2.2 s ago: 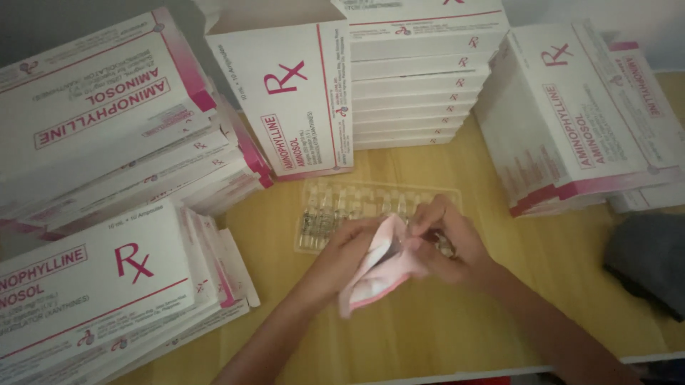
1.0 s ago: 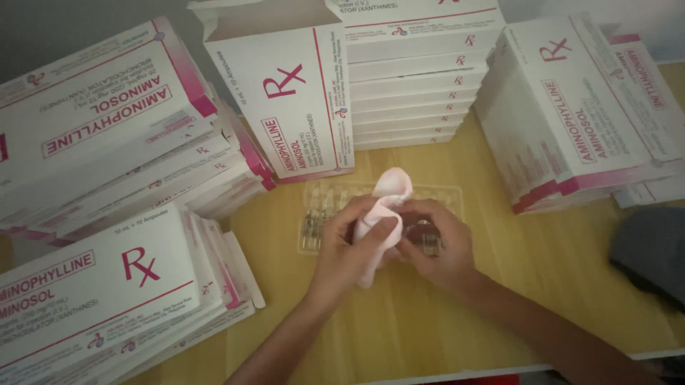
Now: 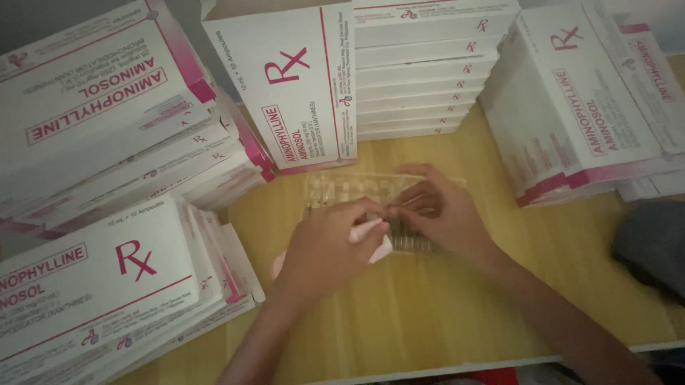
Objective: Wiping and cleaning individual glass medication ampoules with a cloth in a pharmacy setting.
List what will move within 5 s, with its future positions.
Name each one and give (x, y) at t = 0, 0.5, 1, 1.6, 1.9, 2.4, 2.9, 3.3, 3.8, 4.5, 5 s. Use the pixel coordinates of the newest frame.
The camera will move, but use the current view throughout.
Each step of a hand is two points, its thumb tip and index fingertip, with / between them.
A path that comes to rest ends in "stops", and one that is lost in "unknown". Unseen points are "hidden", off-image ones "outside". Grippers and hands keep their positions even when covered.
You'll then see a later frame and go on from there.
pink cloth: (369, 240) (363, 241) (366, 241) (354, 221) (345, 209) (350, 213) (354, 216) (372, 236) (378, 248) (386, 267) (383, 262)
clear plastic tray of ampoules: (385, 213) (385, 213) (385, 213) (383, 222) (396, 232) (402, 238) (401, 242) (390, 239) stops
glass ampoule: (400, 234) (400, 234) (400, 234) (400, 234) (400, 234) (407, 234) (418, 234) (402, 231) hidden hidden (412, 219)
left hand: (380, 226)/(378, 215) (377, 233)/(381, 214) (377, 233)/(381, 216) (367, 207)/(338, 162) (345, 202)/(342, 174) (338, 210)/(346, 172) (343, 213)/(347, 184) (358, 205)/(387, 210) (361, 211)/(398, 203) (391, 241)/(403, 249) (390, 234)/(400, 251)
right hand: (397, 212)/(405, 167) (387, 221)/(386, 178) (388, 222)/(388, 193) (411, 221)/(394, 210) (414, 226)/(401, 205) (422, 229)/(408, 219) (419, 229)/(415, 218) (410, 211)/(403, 199) (405, 230)/(398, 207) (414, 247)/(411, 229) (434, 204)/(438, 194)

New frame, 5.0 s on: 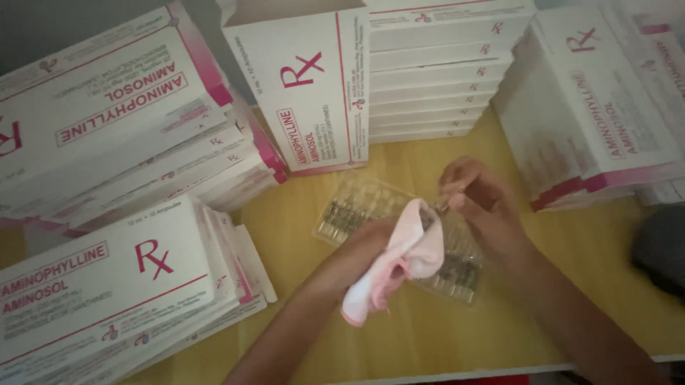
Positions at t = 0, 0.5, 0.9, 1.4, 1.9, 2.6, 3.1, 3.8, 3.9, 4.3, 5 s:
pink cloth: (398, 260) (391, 251) (398, 269) (387, 233) (401, 251) (403, 230) (398, 251) (381, 219) (380, 216) (380, 217) (405, 266)
clear plastic tray of ampoules: (401, 240) (401, 240) (401, 240) (401, 240) (401, 240) (401, 240) (401, 240) (410, 231) (409, 227) (406, 224) (401, 228)
glass ampoule: (430, 216) (432, 220) (434, 223) (423, 202) (427, 218) hidden hidden (438, 209) (428, 213) (413, 223) (410, 227)
left hand: (405, 232)/(414, 249) (397, 221)/(417, 221) (410, 237)/(425, 244) (388, 215)/(394, 205) (401, 225)/(412, 228) (406, 216)/(412, 204) (401, 210)/(417, 221) (395, 226)/(384, 194) (392, 222)/(378, 193) (391, 220)/(375, 194) (414, 268)/(418, 262)
right hand: (449, 202)/(453, 192) (416, 232)/(418, 221) (446, 214)/(446, 208) (446, 202)/(446, 192) (429, 228)/(422, 212) (427, 215)/(420, 196) (422, 221)/(416, 209) (450, 187)/(444, 166) (439, 190)/(437, 169) (417, 204)/(420, 190) (416, 213)/(423, 203)

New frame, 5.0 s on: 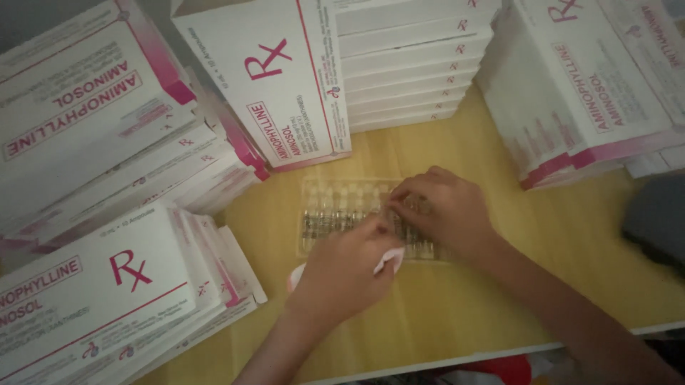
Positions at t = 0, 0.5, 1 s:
pink cloth: (383, 260) (383, 258) (365, 247)
left hand: (392, 262)/(396, 255) (394, 259)/(395, 257) (382, 246)/(382, 228)
right hand: (394, 204)/(401, 193) (424, 225)/(401, 210) (415, 207)/(405, 203)

